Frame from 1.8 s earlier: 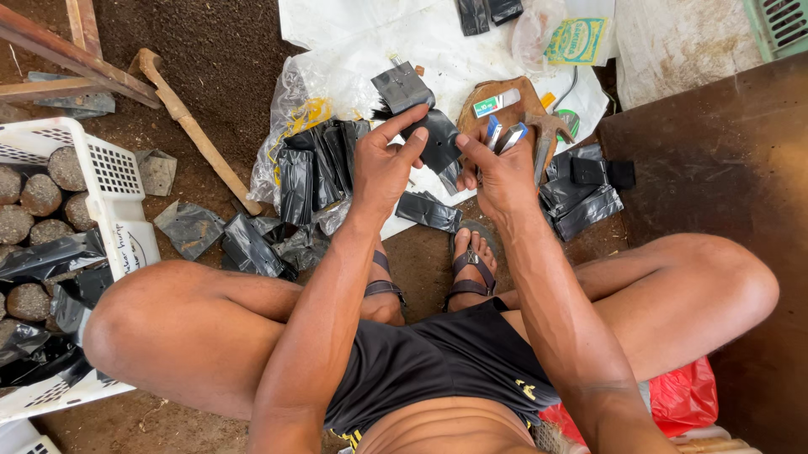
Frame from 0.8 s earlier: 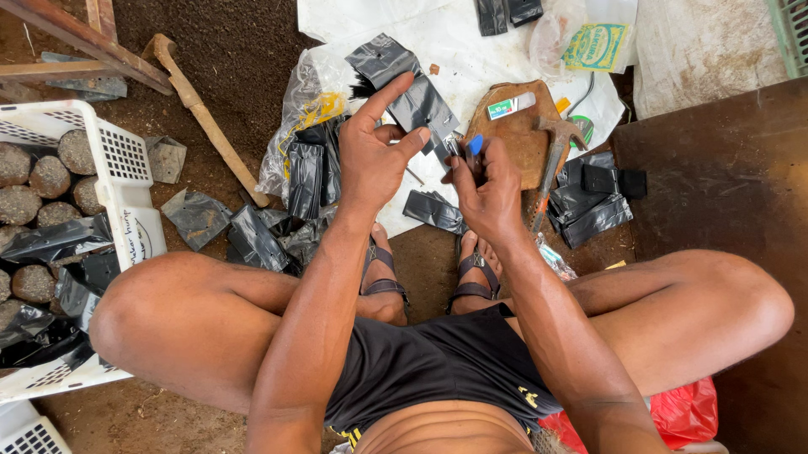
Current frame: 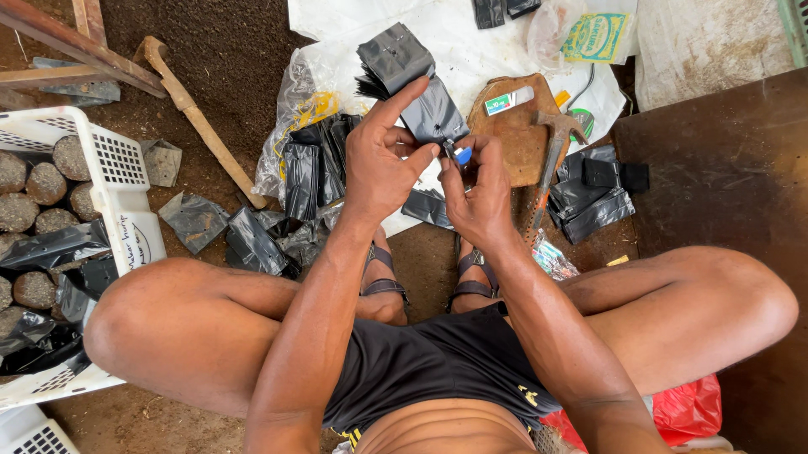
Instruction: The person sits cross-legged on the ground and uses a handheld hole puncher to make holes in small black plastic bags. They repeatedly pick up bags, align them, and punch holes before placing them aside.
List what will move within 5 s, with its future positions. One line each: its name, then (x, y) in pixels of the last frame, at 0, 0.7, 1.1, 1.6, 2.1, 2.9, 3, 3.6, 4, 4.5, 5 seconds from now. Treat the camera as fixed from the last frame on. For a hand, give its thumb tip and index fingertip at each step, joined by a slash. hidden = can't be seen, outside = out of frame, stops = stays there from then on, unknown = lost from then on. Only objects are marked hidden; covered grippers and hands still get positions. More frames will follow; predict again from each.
bundle of small black plastic bags: (414, 86) (420, 84) (425, 85) (429, 86) (425, 94) (421, 123) (422, 123) (426, 112) (405, 94) (415, 93) (401, 88)
small blue and metal stapler-like puncher: (457, 154) (453, 160) (454, 158) (457, 155) (494, 147) (496, 153) (497, 154) (509, 146) (472, 150) (461, 160) (476, 154)
left hand: (434, 149)/(425, 80) (433, 151)/(433, 80) (437, 153)/(441, 83) (444, 156)/(442, 83) (441, 162)/(434, 89) (405, 119)/(387, 77) (403, 121)/(386, 72) (429, 143)/(426, 114) (418, 139)/(403, 90) (426, 144)/(417, 89) (419, 133)/(395, 75)
right hand: (447, 160)/(462, 149) (457, 172)/(452, 145) (457, 168)/(453, 153) (462, 165)/(460, 156) (474, 157)/(469, 139) (456, 154)/(464, 155) (458, 152)/(465, 154) (469, 147)/(475, 154) (491, 157)/(461, 138) (467, 166)/(453, 141) (478, 179)/(464, 141)

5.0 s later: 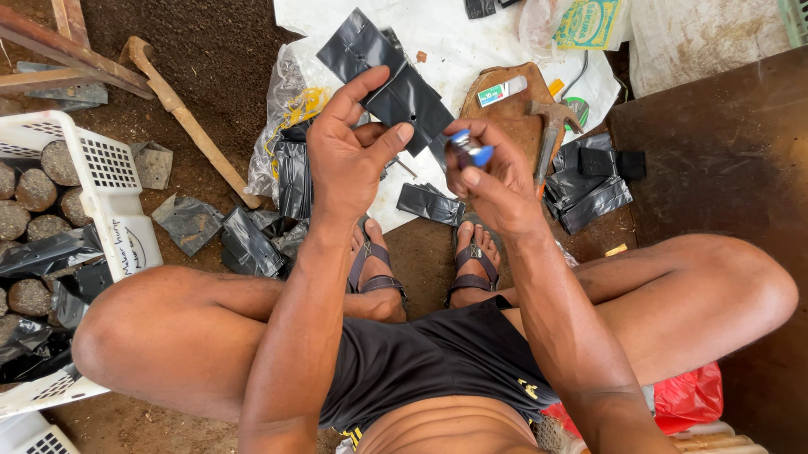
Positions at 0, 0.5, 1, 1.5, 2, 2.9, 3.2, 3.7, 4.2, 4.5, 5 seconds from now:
bundle of small black plastic bags: (391, 83) (423, 92) (421, 96) (413, 94) (396, 78) (411, 79) (413, 79) (422, 84) (426, 90) stops
small blue and metal stapler-like puncher: (468, 149) (503, 167) (487, 175) (497, 156) (455, 151) (451, 159) (458, 157) (462, 155) (472, 150) (459, 166) (457, 164)
left hand: (410, 129)/(384, 70) (437, 149)/(423, 93) (433, 149)/(418, 94) (434, 142)/(414, 89) (419, 134)/(397, 72) (429, 149)/(418, 89) (431, 150)/(418, 86) (433, 155)/(425, 91) (435, 149)/(429, 95) stops
right hand: (471, 175)/(456, 137) (454, 154)/(464, 162) (436, 167)/(469, 149) (454, 152)/(460, 154) (460, 159)/(444, 133) (454, 171)/(448, 137) (463, 167)/(452, 137) (466, 167)/(454, 137) (477, 161)/(465, 141) (467, 176)/(452, 146) (464, 175)/(452, 150)

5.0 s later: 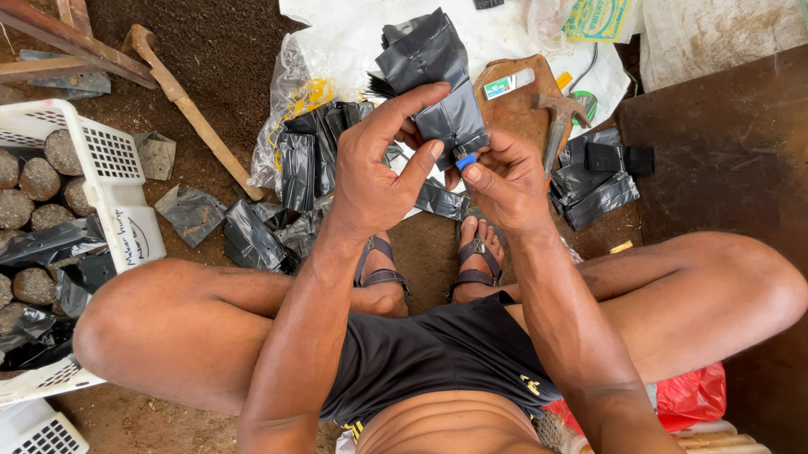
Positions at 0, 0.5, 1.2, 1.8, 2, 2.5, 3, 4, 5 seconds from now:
bundle of small black plastic bags: (437, 83) (442, 87) (424, 119) (428, 100) (412, 83) (412, 77) (427, 85) (432, 90) (436, 93)
small blue and metal stapler-like puncher: (463, 159) (515, 149) (504, 151) (514, 145) (492, 147) (461, 152) (469, 150) (467, 160) (520, 152)
left hand: (439, 146)/(441, 89) (428, 149)/(443, 89) (398, 114)/(391, 70) (434, 134)/(427, 105) (424, 130)/(414, 90) (429, 140)/(415, 86) (435, 150)/(428, 98) (434, 136)/(435, 102) (411, 153)/(437, 106)
right hand: (470, 170)/(459, 144) (474, 155)/(475, 148) (460, 148)/(468, 150) (471, 141)/(473, 149) (472, 159)/(460, 141) (465, 160)/(454, 138) (472, 161)/(462, 130) (474, 169)/(457, 141) (478, 159)/(475, 144)

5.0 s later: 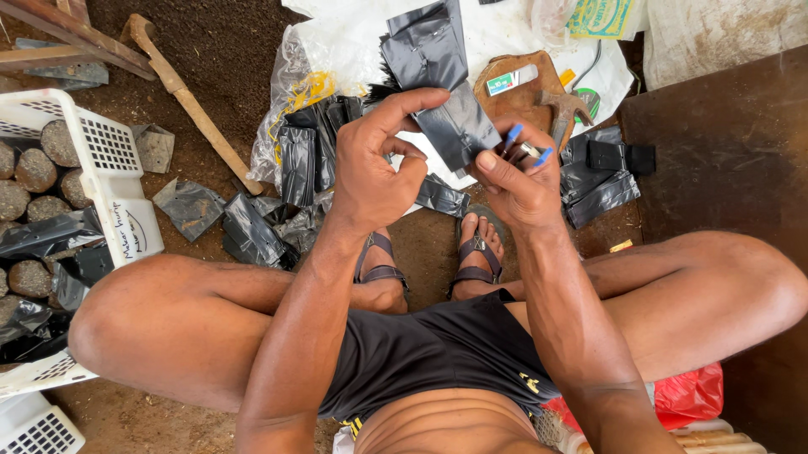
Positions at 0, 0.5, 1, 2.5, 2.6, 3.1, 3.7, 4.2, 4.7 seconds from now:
bundle of small black plastic bags: (441, 86) (435, 107) (434, 94) (434, 81) (436, 81) (438, 85) (439, 85) (443, 86) (443, 99)
small blue and metal stapler-like puncher: (525, 148) (515, 146) (522, 144) (477, 143) (478, 142) (476, 140) (467, 153) (466, 147) (531, 151)
left hand: (414, 148)/(442, 99) (413, 115)/(396, 65) (425, 120)/(437, 98) (441, 138)/(437, 92) (442, 140)/(437, 92) (444, 142)/(440, 95) (439, 132)/(441, 93) (445, 134)/(448, 96) (435, 124)/(443, 100)
right hand: (482, 154)/(480, 139) (466, 140)/(481, 142) (476, 123)/(487, 133) (479, 153)/(468, 121) (480, 153)/(470, 122) (478, 146)/(475, 127) (474, 164)/(461, 135) (466, 154)/(462, 136) (496, 159)/(492, 137)

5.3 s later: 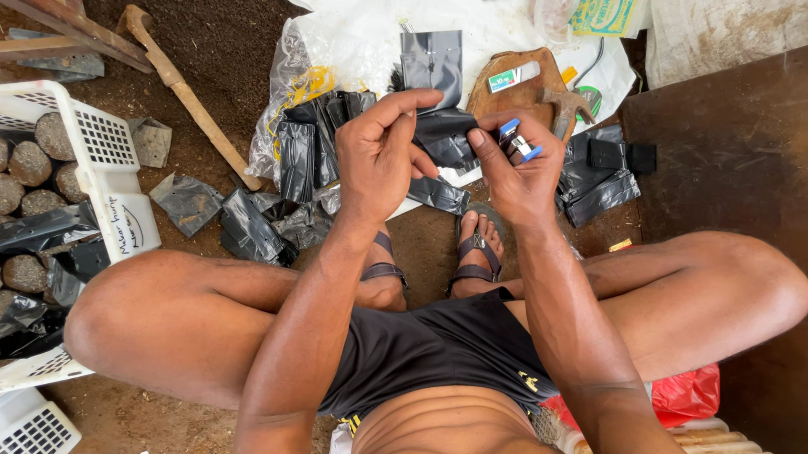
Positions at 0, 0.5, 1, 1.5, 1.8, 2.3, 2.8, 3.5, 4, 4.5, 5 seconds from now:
bundle of small black plastic bags: (438, 106) (435, 91) (415, 66) (435, 75) (436, 74) (443, 80) (445, 80) (448, 84) (454, 84) (445, 90) (438, 108)
small blue and metal stapler-like puncher: (518, 143) (521, 138) (464, 148) (477, 144) (478, 145) (483, 138) (489, 142) (476, 150) (485, 151) (528, 139) (517, 132)
left hand: (410, 105)/(436, 94) (442, 127)/(435, 91) (428, 124)/(416, 73) (440, 139)/(438, 88) (441, 140)/(438, 85) (447, 145)/(445, 91) (444, 129)/(446, 90) (446, 131)/(452, 92) (436, 135)/(455, 95) (430, 110)/(441, 103) (402, 110)/(436, 101)
right hand: (475, 133)/(479, 131) (479, 132)/(481, 143) (482, 150)/(456, 130) (486, 152)/(467, 119) (489, 154)/(470, 120) (493, 146)/(476, 119) (500, 151)/(474, 125) (485, 152)/(468, 131) (498, 156)/(477, 138) (465, 137)/(485, 123) (469, 138)/(480, 125)

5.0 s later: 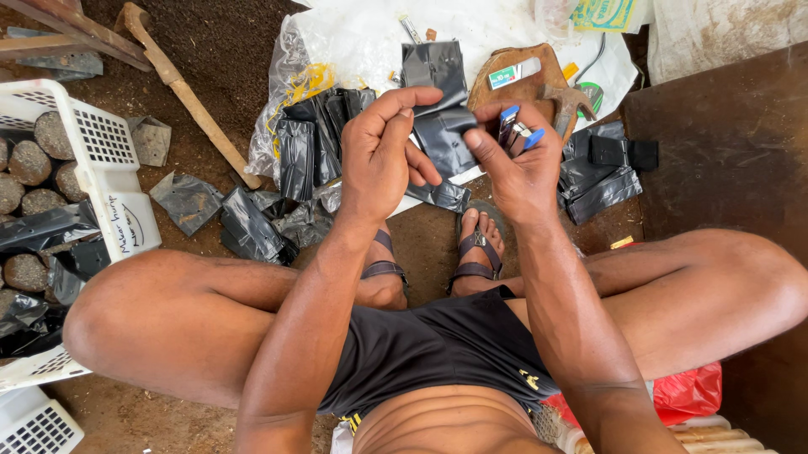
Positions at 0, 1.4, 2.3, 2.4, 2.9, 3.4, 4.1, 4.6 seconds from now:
bundle of small black plastic bags: (439, 106) (408, 67) (436, 79) (438, 79) (441, 84) (445, 84) stops
small blue and metal stapler-like puncher: (519, 130) (474, 134) (480, 138) (479, 137) (484, 145) (492, 139) (478, 150) (518, 136)
left hand: (403, 108)/(437, 99) (422, 122)/(408, 70) (443, 140)/(438, 88) (444, 140)/(440, 88) (439, 126)/(442, 93) (442, 133)/(446, 92) (442, 131)/(447, 93) (421, 140)/(444, 88)
right hand: (470, 136)/(482, 123) (482, 144)/(462, 121) (482, 152)/(473, 122) (483, 151)/(472, 125) (490, 156)/(470, 128) (500, 153)/(481, 127) (484, 158)/(470, 134) (493, 163)/(481, 129)

